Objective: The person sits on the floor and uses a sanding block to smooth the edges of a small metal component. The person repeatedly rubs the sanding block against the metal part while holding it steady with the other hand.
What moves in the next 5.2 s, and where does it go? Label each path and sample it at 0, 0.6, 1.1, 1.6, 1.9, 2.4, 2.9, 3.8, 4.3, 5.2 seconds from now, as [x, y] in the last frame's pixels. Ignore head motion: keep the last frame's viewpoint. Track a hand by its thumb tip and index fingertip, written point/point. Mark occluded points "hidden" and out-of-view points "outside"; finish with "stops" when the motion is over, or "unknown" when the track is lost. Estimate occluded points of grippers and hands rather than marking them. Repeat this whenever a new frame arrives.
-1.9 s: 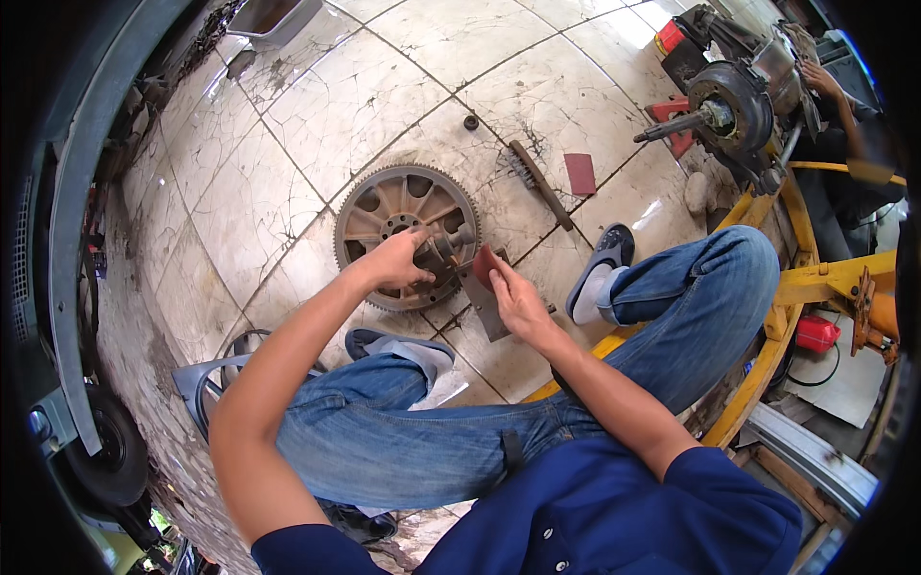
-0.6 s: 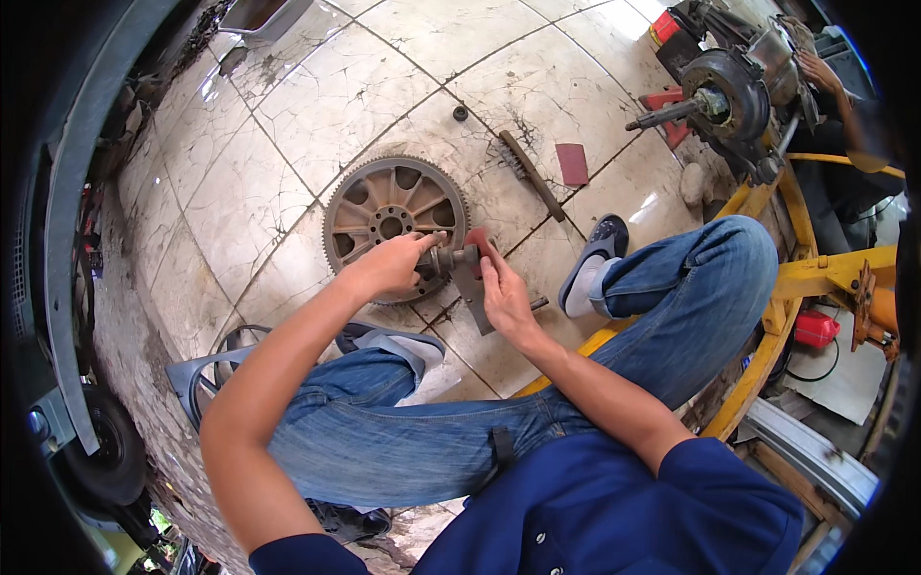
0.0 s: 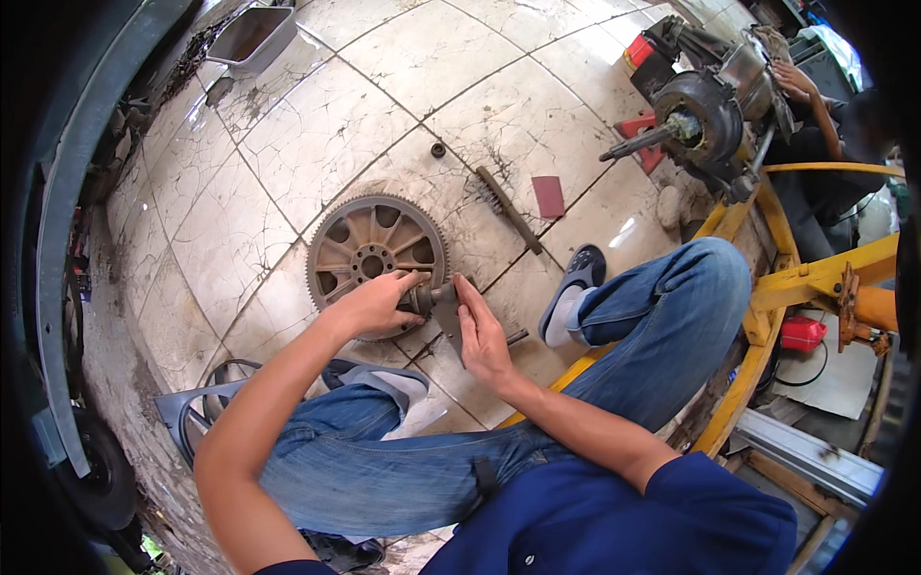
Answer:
small cylindrical metal component: [419, 300] [422, 297] [420, 298] [422, 297] [423, 298] [424, 300] [422, 301] [425, 299] [426, 304] [426, 283]
left hand: [420, 325]/[425, 275] [425, 322]/[417, 277] [423, 323]/[410, 277] [425, 321]/[412, 275] [424, 323]/[411, 278] [425, 327]/[411, 279] [422, 327]/[408, 279] [427, 324]/[411, 277] [431, 325]/[419, 287] [425, 299]/[417, 271]

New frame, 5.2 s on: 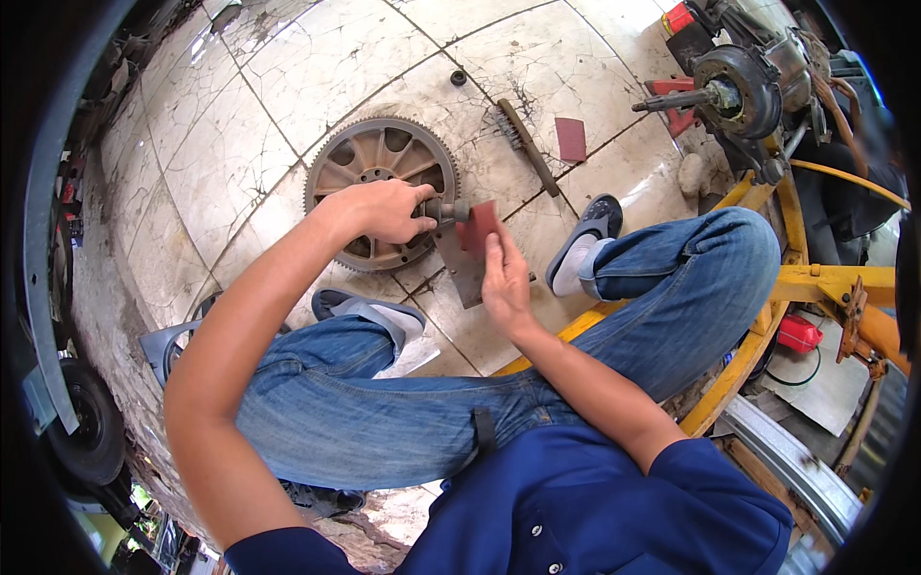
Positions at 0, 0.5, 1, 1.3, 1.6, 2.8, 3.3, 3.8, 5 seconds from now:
red sandpaper piece: [478, 229] [472, 221] [473, 218] [475, 221] [473, 215] [472, 214] stops
left hand: [432, 228]/[425, 198] [431, 240]/[415, 208] [438, 244]/[419, 213] [439, 243]/[425, 210] [445, 244]/[424, 217] [443, 241]/[423, 217] [444, 247]/[436, 215] [448, 243]/[414, 229] [436, 245]/[411, 235]
right hand: [484, 240]/[487, 211] [475, 238]/[473, 202] [475, 238]/[471, 206] [477, 237]/[472, 211] [476, 235]/[472, 206] stops

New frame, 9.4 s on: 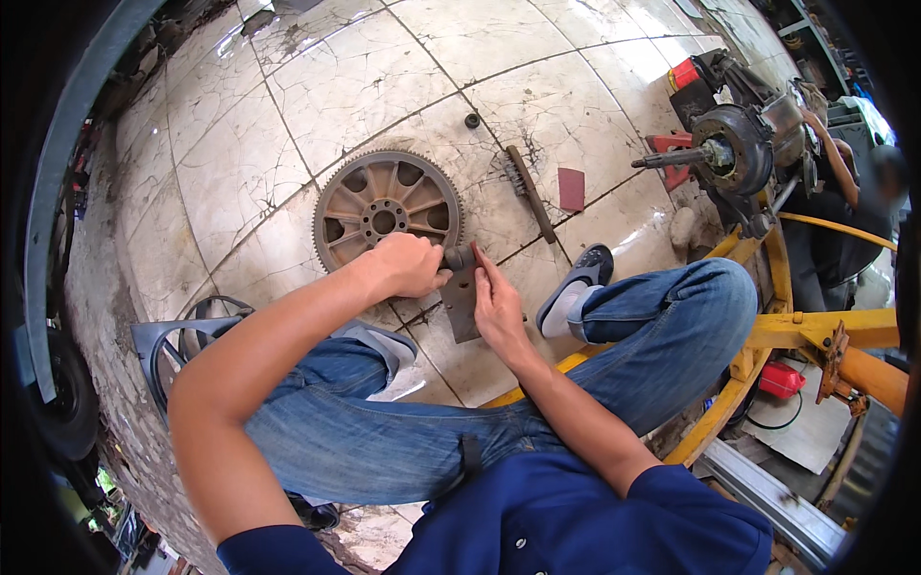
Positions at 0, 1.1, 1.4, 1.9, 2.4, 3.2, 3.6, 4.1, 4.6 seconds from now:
left hand: [446, 279]/[421, 262] [451, 285]/[447, 245] [448, 281]/[450, 242] [455, 282]/[453, 242] [453, 290]/[449, 256] [446, 279]/[429, 252] [446, 284]/[427, 254] [438, 284]/[421, 249] [428, 294]/[417, 261]

